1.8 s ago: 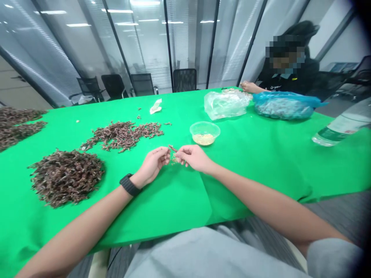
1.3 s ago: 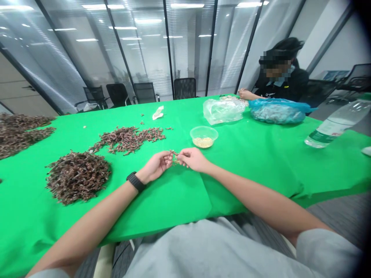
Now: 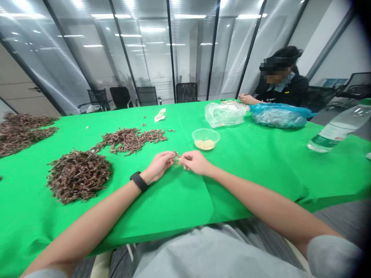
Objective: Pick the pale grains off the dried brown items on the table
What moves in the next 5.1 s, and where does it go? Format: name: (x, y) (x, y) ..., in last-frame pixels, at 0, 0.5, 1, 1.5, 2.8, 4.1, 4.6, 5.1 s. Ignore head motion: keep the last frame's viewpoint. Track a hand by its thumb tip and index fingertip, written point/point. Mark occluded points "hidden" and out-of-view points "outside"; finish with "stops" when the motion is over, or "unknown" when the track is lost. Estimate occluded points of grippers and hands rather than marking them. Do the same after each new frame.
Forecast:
right hand: (178, 160)/(181, 166) (178, 156)/(182, 164) (177, 161)/(181, 168) (181, 155)/(186, 160) (178, 156)/(183, 164) (177, 162)/(182, 168) (178, 156)/(182, 163) (175, 159)/(179, 166)

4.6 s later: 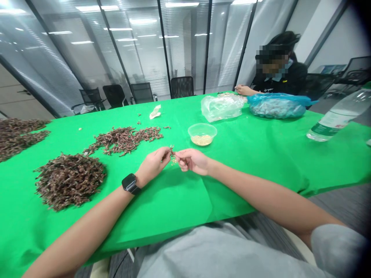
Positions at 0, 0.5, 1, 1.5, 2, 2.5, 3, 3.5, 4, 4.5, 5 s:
left hand: (172, 157)/(171, 156) (175, 153)/(175, 149) (168, 153)/(170, 149) (168, 151)/(169, 148) (171, 153)/(169, 149) (176, 156)/(176, 155) (177, 156)/(177, 155) (175, 156)/(176, 156) (177, 156)/(174, 155) stops
right hand: (173, 154)/(178, 161) (170, 158)/(176, 164) (181, 160)/(180, 162) (180, 162)/(181, 165) (179, 153)/(180, 156) (176, 154)/(179, 158) (175, 155)/(177, 157) (175, 156)/(177, 158) (178, 153)/(179, 156) stops

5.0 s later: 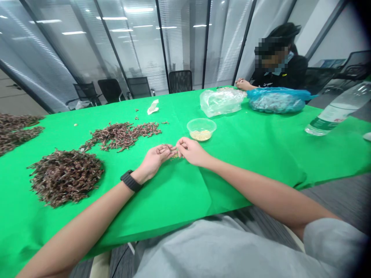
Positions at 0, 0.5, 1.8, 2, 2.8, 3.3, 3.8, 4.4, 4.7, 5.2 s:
left hand: (173, 150)/(173, 148) (179, 152)/(178, 150) (174, 155)/(178, 152) (175, 154)/(178, 153) (178, 154)/(180, 149) (179, 152)/(180, 151) (179, 152)/(178, 149) (179, 157)/(174, 150) (179, 153)/(173, 148) (178, 156)/(174, 151)

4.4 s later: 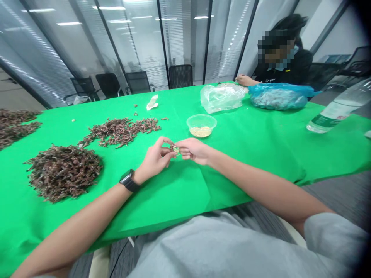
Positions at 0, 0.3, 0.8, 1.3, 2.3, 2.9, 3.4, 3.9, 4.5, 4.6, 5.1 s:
left hand: (178, 153)/(173, 147) (179, 149)/(172, 145) (177, 152)/(174, 147) (177, 147)/(171, 143) (172, 144)/(169, 144) (173, 146)/(169, 145) (172, 145)/(170, 145) (171, 144)/(170, 147) (171, 147)/(170, 149) (171, 148)/(171, 148) (169, 144)/(167, 149)
right hand: (172, 146)/(179, 149) (173, 144)/(175, 145) (172, 143)/(176, 147) (175, 143)/(174, 142) (173, 142)/(176, 149) (170, 147)/(172, 149) (170, 147)/(175, 149) (172, 149)/(176, 151) stops

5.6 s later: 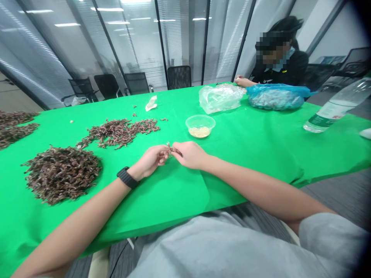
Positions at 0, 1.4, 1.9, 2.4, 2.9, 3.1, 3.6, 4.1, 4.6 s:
right hand: (172, 154)/(175, 155) (173, 150)/(168, 151) (174, 151)/(170, 153) (175, 150)/(171, 153) (174, 153)/(172, 156) (172, 156)/(173, 157) (177, 150)/(174, 152) stops

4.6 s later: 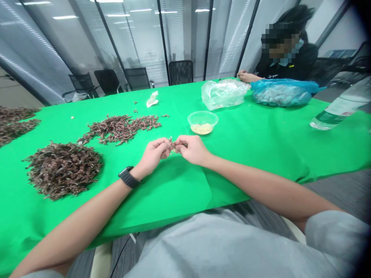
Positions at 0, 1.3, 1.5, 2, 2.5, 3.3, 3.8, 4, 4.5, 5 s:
left hand: (171, 145)/(170, 151) (171, 142)/(170, 145) (172, 142)/(170, 146) (173, 144)/(169, 148) (169, 149)/(169, 150) (174, 145)/(171, 149) (171, 148)/(170, 149) (171, 147)/(171, 148) (171, 145)/(171, 148) (172, 146)/(173, 141)
right hand: (177, 148)/(175, 150) (170, 149)/(177, 153) (171, 150)/(177, 154) (167, 154)/(177, 156) (174, 155)/(177, 156) (175, 152)/(182, 156) (173, 154)/(178, 157) (173, 152)/(178, 156) (171, 152)/(178, 156) (174, 154)/(180, 158)

